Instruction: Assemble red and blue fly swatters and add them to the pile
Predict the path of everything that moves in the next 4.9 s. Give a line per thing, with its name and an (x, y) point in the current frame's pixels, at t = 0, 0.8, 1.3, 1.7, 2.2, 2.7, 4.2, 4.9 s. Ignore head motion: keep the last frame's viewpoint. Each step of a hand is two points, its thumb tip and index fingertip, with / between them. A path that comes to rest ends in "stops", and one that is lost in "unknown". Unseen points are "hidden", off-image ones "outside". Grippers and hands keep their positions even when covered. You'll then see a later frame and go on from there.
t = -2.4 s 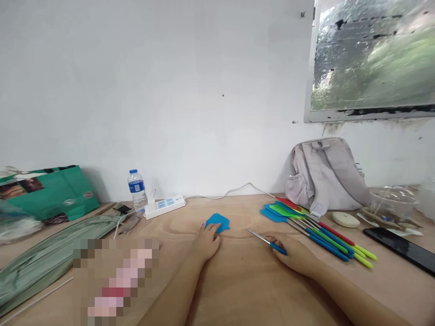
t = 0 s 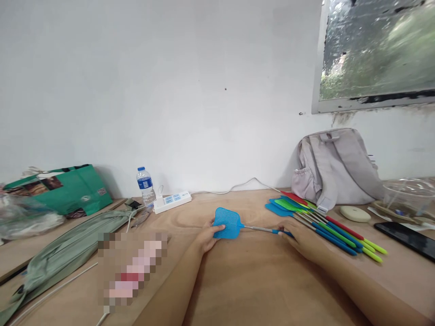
blue fly swatter head: (228, 224) (223, 234) (215, 230) (210, 226) (199, 222) (185, 222) (164, 225) (149, 226)
telescopic swatter handle with blue grip: (272, 231) (270, 238) (265, 238) (258, 238) (258, 234) (258, 229) (255, 233) (256, 227)
left hand: (226, 225)/(224, 218) (229, 238)/(221, 222) (236, 240)/(246, 232) (226, 235)/(234, 230) (214, 230)/(221, 226) (198, 226)/(207, 222) (215, 229)/(217, 229) (200, 226)/(201, 227)
right hand: (280, 233)/(277, 233) (274, 241)/(275, 241) (268, 241)/(269, 242) (264, 243)/(258, 242) (267, 241)/(261, 239) (285, 234)/(283, 237) (279, 238)/(278, 244) (295, 229)/(301, 234)

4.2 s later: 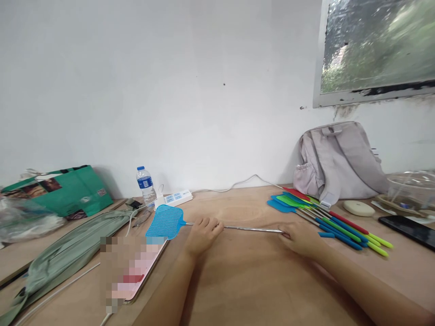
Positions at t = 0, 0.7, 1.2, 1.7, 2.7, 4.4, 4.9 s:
blue fly swatter head: (165, 224) (150, 225) (149, 226) (152, 228) (150, 224) (166, 230) (181, 225)
telescopic swatter handle with blue grip: (258, 230) (259, 224) (265, 222) (280, 223) (281, 221) hidden (292, 225)
left hand: (217, 227)/(219, 227) (202, 224)/(203, 225) (200, 224)/(201, 224) (201, 226)/(202, 226) (197, 224)/(197, 224) (160, 220)/(156, 216) (176, 218)/(169, 212)
right hand: (282, 234)/(282, 240) (299, 225)/(304, 230) (312, 221)/(319, 226) unknown

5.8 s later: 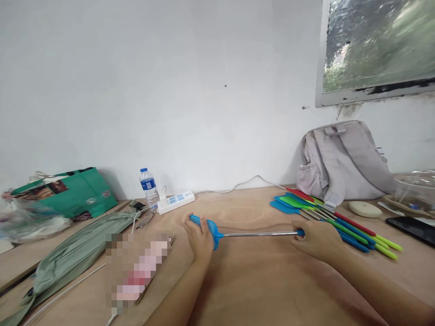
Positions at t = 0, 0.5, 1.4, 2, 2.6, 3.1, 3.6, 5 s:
blue fly swatter head: (207, 229) (218, 232) (222, 255) (229, 253) (285, 199) stops
telescopic swatter handle with blue grip: (275, 234) (282, 230) (284, 241) (281, 244) (320, 216) stops
left hand: (199, 216)/(193, 213) (213, 222)/(205, 214) (229, 251)/(229, 234) (228, 239)/(228, 236) (208, 233)/(207, 232) (243, 257)/(244, 260) (241, 260)/(239, 267) (234, 255)/(232, 264)
right hand: (299, 234)/(303, 235) (307, 231)/(306, 231) (303, 238)/(303, 244) (288, 249)/(283, 249) (321, 217)/(319, 221) (265, 255)/(271, 263) (265, 258)/(272, 267) (334, 218)/(339, 216)

